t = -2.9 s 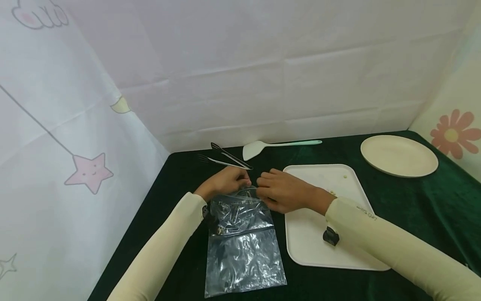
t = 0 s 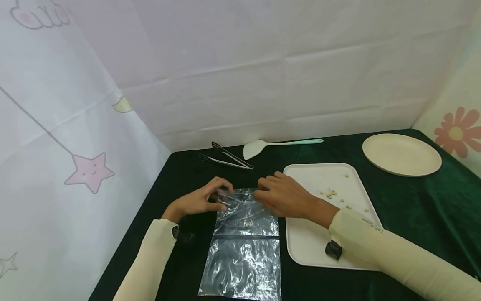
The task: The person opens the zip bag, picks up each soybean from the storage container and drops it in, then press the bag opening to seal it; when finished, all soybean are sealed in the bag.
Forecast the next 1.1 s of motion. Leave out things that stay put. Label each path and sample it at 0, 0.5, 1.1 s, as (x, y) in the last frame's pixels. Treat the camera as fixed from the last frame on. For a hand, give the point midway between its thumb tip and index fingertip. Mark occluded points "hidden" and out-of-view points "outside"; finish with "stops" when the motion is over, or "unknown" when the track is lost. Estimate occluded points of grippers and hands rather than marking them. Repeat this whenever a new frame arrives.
right hand: (252, 200) (255, 198) (322, 156)

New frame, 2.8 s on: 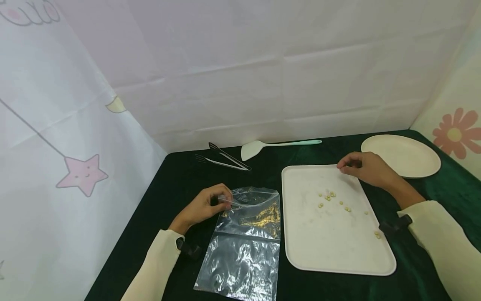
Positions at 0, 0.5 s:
small yellow soybean: (340, 169) (315, 156)
right hand: (333, 168) (310, 155)

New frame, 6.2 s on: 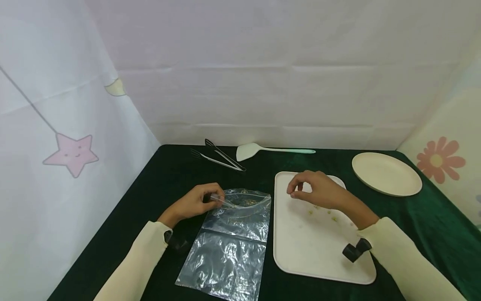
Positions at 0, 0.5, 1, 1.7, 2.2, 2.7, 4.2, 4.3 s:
small yellow soybean: (311, 212) (311, 212) (309, 212) (306, 187) (288, 175) (263, 184) hidden hidden
right hand: (284, 195) (306, 209) (304, 210) (301, 187) (282, 175) (259, 184) (278, 183) (284, 186)

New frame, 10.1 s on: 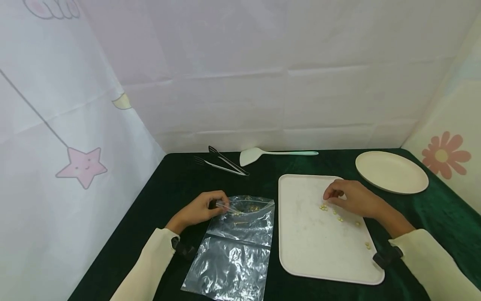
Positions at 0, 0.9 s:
small yellow soybean: (326, 200) (298, 170)
right hand: (321, 199) (295, 170)

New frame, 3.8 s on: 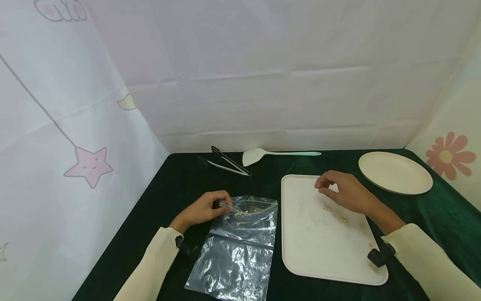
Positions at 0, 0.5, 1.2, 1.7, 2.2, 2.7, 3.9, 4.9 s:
small yellow soybean: (318, 189) (297, 177) (265, 198) hidden hidden hidden hidden hidden
small yellow soybean: hidden hidden hidden hidden (326, 209) (326, 207) (302, 178) hidden
right hand: (312, 190) (293, 177) (261, 196) (284, 190) (313, 198) (321, 207) (297, 178) (269, 187)

